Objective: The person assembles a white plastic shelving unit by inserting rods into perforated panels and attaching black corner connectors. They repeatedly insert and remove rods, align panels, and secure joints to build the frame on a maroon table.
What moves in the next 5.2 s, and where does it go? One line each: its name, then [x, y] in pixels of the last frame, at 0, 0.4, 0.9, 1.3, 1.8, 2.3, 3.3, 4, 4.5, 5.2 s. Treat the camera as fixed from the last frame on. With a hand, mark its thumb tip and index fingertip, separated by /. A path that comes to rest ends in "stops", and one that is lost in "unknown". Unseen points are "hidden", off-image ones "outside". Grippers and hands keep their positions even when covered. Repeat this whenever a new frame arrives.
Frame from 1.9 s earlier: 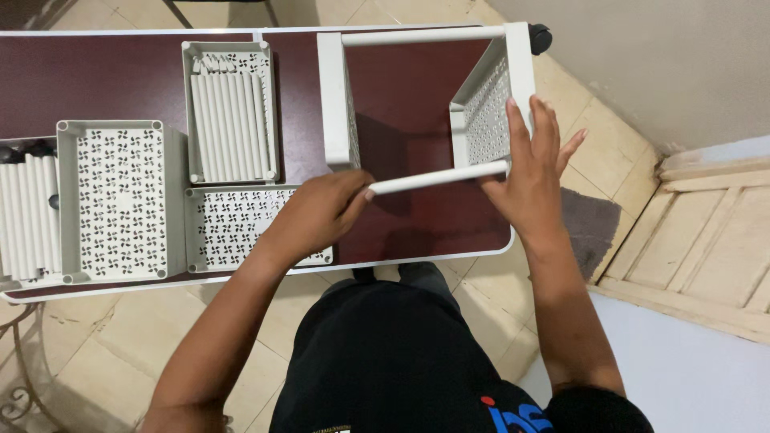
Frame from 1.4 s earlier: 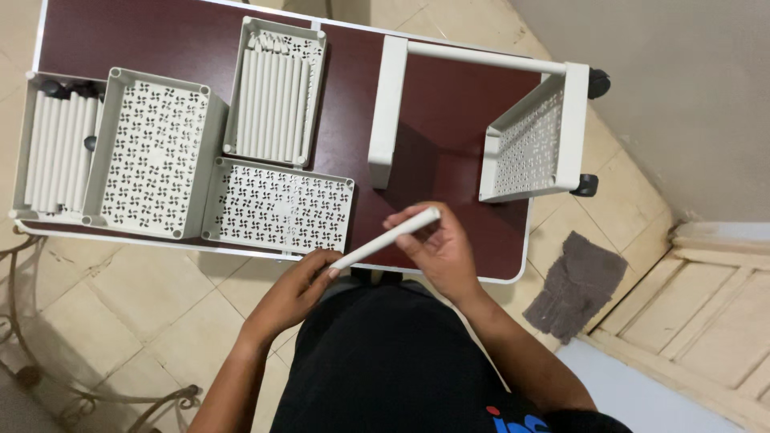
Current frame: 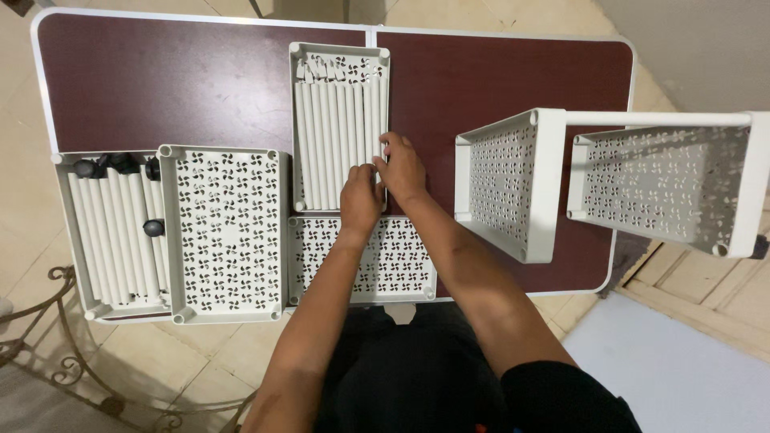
white plastic rod: [656, 118] [656, 118] [656, 118] [610, 119] [610, 187] [532, 227] [534, 216] [539, 215] [524, 210] [511, 222]
white perforated tray: [508, 183] [508, 183] [508, 183] [476, 175] [493, 210] [471, 143] [480, 133] [487, 136] [479, 130] [479, 131]
white perforated tray with casters: [664, 184] [664, 184] [664, 184] [648, 192] [656, 223] [610, 139] [607, 129] [616, 131] [598, 123] [605, 125]
black caster wheel: outside outside outside hidden hidden hidden [629, 212] [636, 211] hidden hidden
black caster wheel: hidden hidden hidden hidden hidden [690, 72] [685, 56] [699, 61] [672, 47] [683, 49]
left hand: [380, 185]/[374, 169] [380, 188]/[375, 177] [466, 196]/[465, 184] [526, 127]/[490, 75] [513, 192]/[498, 160] [460, 227]/[458, 203] [529, 215]/[510, 216] [534, 221]/[523, 210] [560, 214]/[533, 208] [531, 236]/[519, 228]
right hand: [377, 160]/[384, 139] [383, 179]/[386, 159] [552, 266]/[554, 255] [659, 174]/[698, 113] [683, 206]/[698, 190] [582, 233]/[591, 226] [541, 222]/[548, 218] [569, 227]/[594, 188] [584, 210]/[612, 169] [584, 216]/[619, 170]

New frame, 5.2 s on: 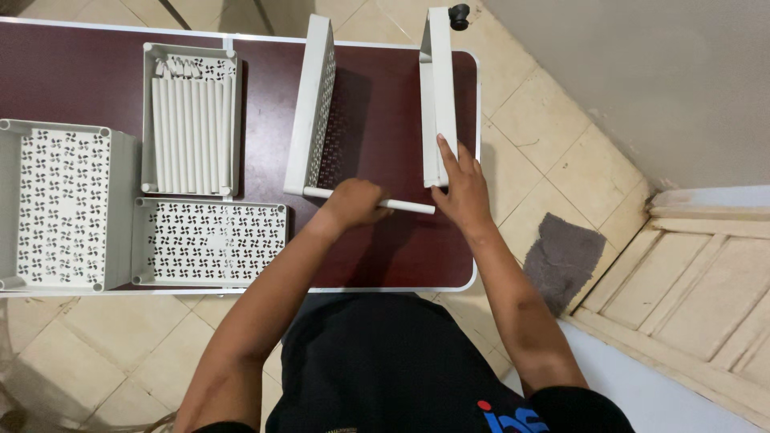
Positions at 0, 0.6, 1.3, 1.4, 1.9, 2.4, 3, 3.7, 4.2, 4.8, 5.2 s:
white plastic rod: [369, 200] [370, 204] [372, 204] [371, 203] [366, 207] [372, 216] [366, 219] [367, 212] [372, 222] [387, 226] [402, 226]
white perforated tray: [313, 108] [319, 110] [320, 110] [318, 109] [313, 112] [326, 114] [331, 117] [327, 108] [333, 112] [331, 112] [285, 117]
white perforated tray with casters: [438, 100] [432, 112] [413, 117] stops
black caster wheel: [458, 17] [486, 46] hidden hidden hidden hidden hidden hidden hidden hidden hidden
left hand: [390, 212]/[381, 206] [384, 212]/[381, 210] [385, 211]/[385, 207] [385, 210]/[385, 206] [298, 143]/[288, 141] [305, 143]/[305, 164] [311, 147]/[307, 167] [311, 143]/[305, 162] [319, 146]/[313, 163] [319, 149]/[310, 164] [316, 157]/[312, 165]
right hand: [434, 188]/[441, 134] [433, 187]/[465, 148] [466, 177]/[477, 154] [438, 185]/[438, 169] [382, 215]/[390, 207] [389, 212]/[398, 234] [363, 222]/[369, 222] [360, 223]/[363, 205] [364, 206]/[365, 232] [386, 217]/[385, 241] [406, 231]/[396, 221]

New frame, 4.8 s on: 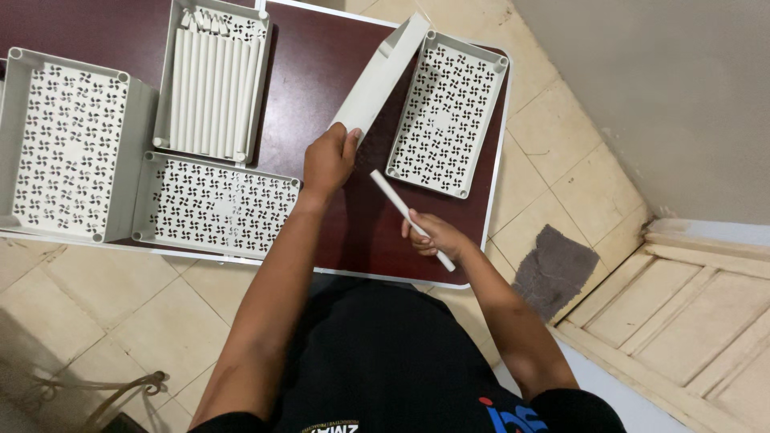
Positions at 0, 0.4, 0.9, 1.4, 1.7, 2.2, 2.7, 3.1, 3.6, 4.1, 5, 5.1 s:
white plastic rod: [413, 220] [425, 222] [411, 208] [366, 145] [288, 113] [259, 80] [261, 78] [265, 88] stops
white perforated tray: [374, 96] [321, 94] [310, 106] [326, 95] stops
white perforated tray with casters: [445, 118] [445, 118] [445, 118] [445, 118] [445, 118] [445, 118] [445, 118] [445, 118] [474, 113] [471, 115] [424, 113] [427, 114]
left hand: [356, 132]/[343, 147] [347, 139]/[341, 148] [354, 147]/[345, 151] [347, 184]/[345, 177] [283, 168]/[268, 148] [264, 128]/[252, 124] [268, 134]/[256, 127] [259, 133]/[251, 133] [299, 186]/[298, 182] [379, 217]/[380, 211] [426, 174]/[409, 181] [430, 174]/[409, 181]
right hand: [411, 211]/[406, 234] [427, 227]/[416, 215] [418, 226]/[413, 216] [365, 169]/[365, 162] [298, 145]/[302, 141] [271, 130]/[273, 108] [331, 173]/[328, 165] [422, 172]/[422, 163] [485, 184]/[499, 183] [492, 181]/[497, 180] [414, 220]/[416, 206] [414, 215]/[411, 206]

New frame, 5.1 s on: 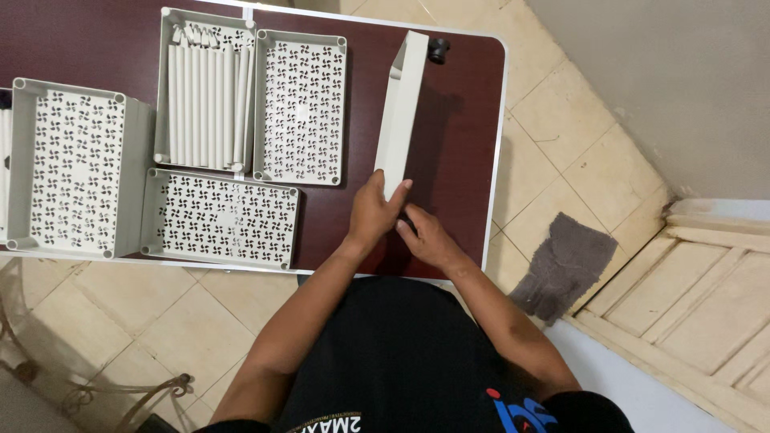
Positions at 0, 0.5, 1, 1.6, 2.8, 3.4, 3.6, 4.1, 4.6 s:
white perforated tray with casters: [401, 119] [400, 122] [389, 120] [415, 168] [430, 157] [430, 157] [430, 157] [430, 157] [438, 166]
black caster wheel: [408, 221] [409, 220] [426, 224] [453, 209] [325, 158] [248, 36] [252, 34] [242, 20] [242, 20]
left hand: [409, 181]/[389, 188] [407, 185]/[388, 195] [400, 180]/[380, 183] [431, 239]/[429, 234] [328, 173]/[312, 145] [256, 45]/[238, 26] [260, 44]/[246, 28] [245, 37]/[231, 24] [343, 194]/[343, 185]
right hand: [397, 223]/[395, 212] [401, 222]/[396, 222] [430, 218]/[421, 212] [441, 199]/[444, 205] [325, 163]/[328, 151] [256, 88]/[271, 67] [261, 107]/[268, 91] [289, 147]/[287, 137] [446, 217]/[475, 204]

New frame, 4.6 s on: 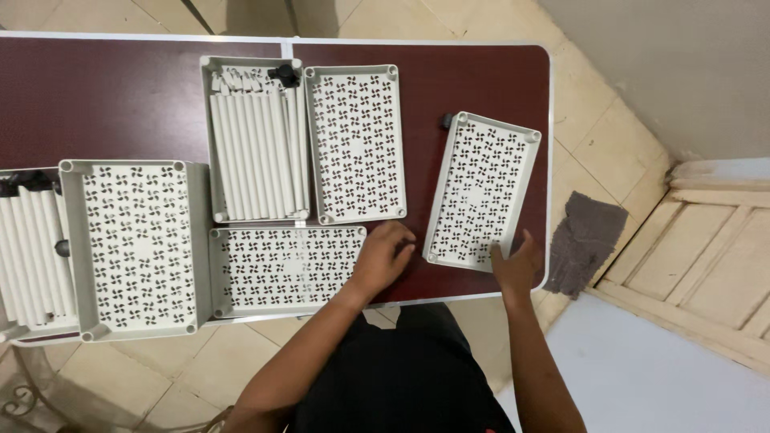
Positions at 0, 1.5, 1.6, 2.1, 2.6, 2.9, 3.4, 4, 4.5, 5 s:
white perforated tray with casters: [480, 194] [462, 251] [460, 251] [462, 255] [476, 254] [476, 253] [476, 252] [476, 240] [465, 226] [468, 213]
black caster wheel: hidden [492, 173] [488, 172] [485, 176] [495, 178] [509, 178] [496, 177] [520, 211] [505, 204] [499, 198]
left hand: [411, 248]/[409, 239] [477, 200]/[454, 176] [473, 186]/[449, 177] [478, 174]/[459, 160] [503, 177]/[489, 158] [508, 174]/[495, 156] [506, 171]/[492, 155] [491, 164]/[488, 136] [500, 172]/[500, 163] [493, 189]/[488, 179]
right hand: [495, 244]/[522, 230] [499, 182]/[506, 148] [485, 177]/[485, 149] [478, 170]/[472, 166] [497, 166]/[485, 172] [503, 168]/[493, 167] [503, 164]/[495, 172] [531, 196]/[500, 191] [507, 210]/[493, 196] [514, 191]/[496, 187]

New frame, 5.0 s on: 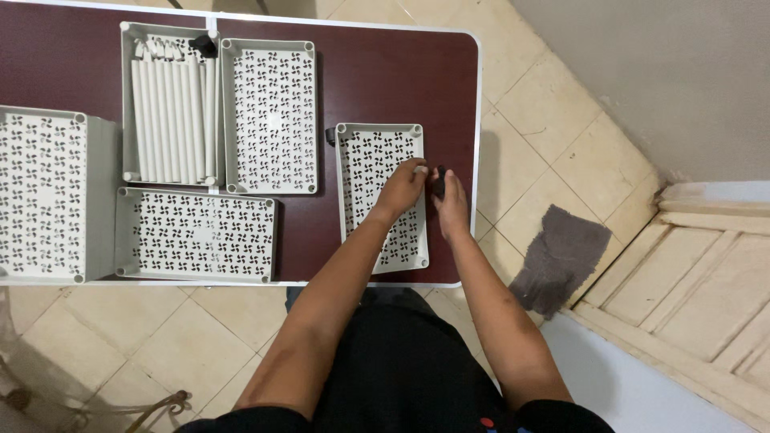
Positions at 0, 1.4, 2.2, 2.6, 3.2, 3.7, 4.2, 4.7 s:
white perforated tray with casters: [381, 198] [381, 198] [381, 198] [402, 203] [409, 195] [438, 197] [431, 207] [437, 206]
black caster wheel: [438, 183] [189, 45] [185, 39] stops
left hand: [424, 169]/[424, 161] [195, 60]/[185, 35] [250, 164]/[251, 152] [357, 237]/[346, 214] [409, 245]/[384, 204] [428, 221]/[428, 199] [419, 122]/[417, 107] [423, 133]/[418, 113]
right hand: [452, 175]/[437, 171] [212, 87]/[205, 53] [410, 200]/[420, 179] [439, 228]/[448, 220] [429, 207]/[428, 194] [433, 184]/[436, 173] [425, 176]/[441, 146] [425, 110]/[442, 119]

